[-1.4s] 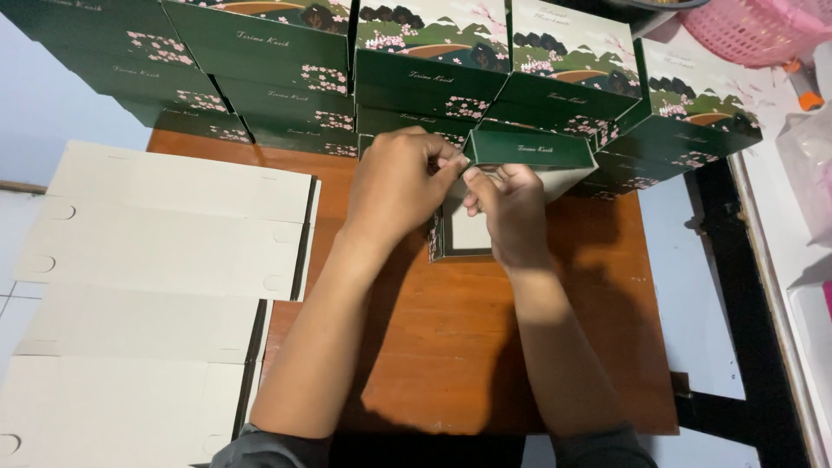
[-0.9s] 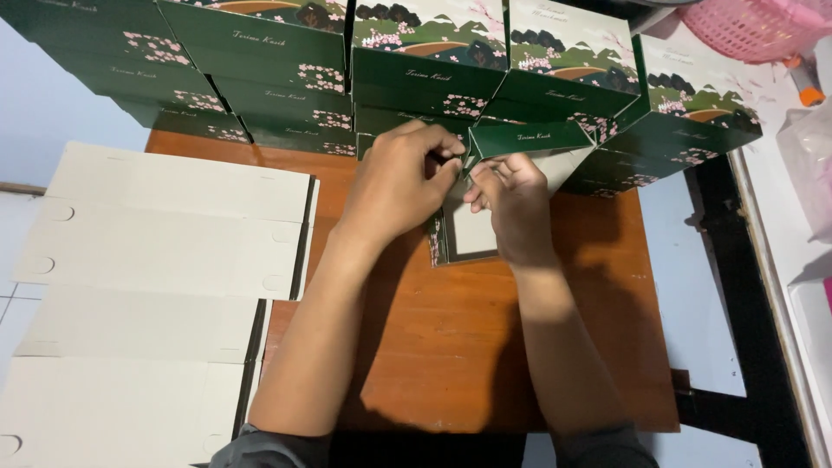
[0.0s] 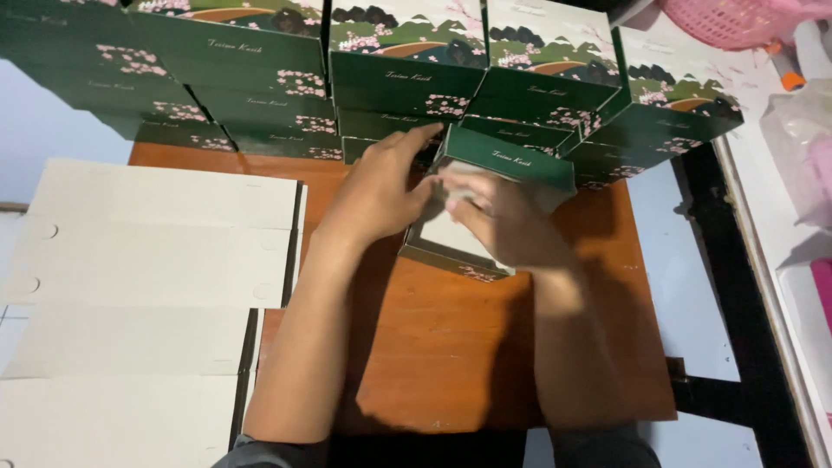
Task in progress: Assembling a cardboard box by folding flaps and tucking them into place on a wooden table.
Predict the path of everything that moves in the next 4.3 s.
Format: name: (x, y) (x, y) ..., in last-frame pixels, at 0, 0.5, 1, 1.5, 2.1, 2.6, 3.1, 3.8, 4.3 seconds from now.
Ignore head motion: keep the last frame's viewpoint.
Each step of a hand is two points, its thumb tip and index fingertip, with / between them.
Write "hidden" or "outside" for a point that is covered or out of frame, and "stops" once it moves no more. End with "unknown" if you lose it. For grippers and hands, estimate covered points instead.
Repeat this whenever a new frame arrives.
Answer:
green printed cardboard box: (481, 202) (484, 199) (491, 194) (487, 190) (492, 203) (484, 222) (483, 224) (477, 224) (472, 229)
left hand: (431, 180)/(437, 129) (427, 175)/(431, 144) (420, 175)/(429, 146) (416, 161)/(418, 141) (423, 190)/(436, 157) (394, 218)/(435, 180) (429, 202)/(435, 187) (427, 225)/(427, 190) (428, 234)/(416, 213)
right hand: (450, 201)/(443, 175) (536, 220)/(565, 176) (554, 196)/(558, 164) (568, 187)/(557, 143) (543, 207)/(563, 171) (515, 235)/(534, 204) (534, 226)/(529, 210) (512, 251)/(532, 199) (511, 255)/(525, 210)

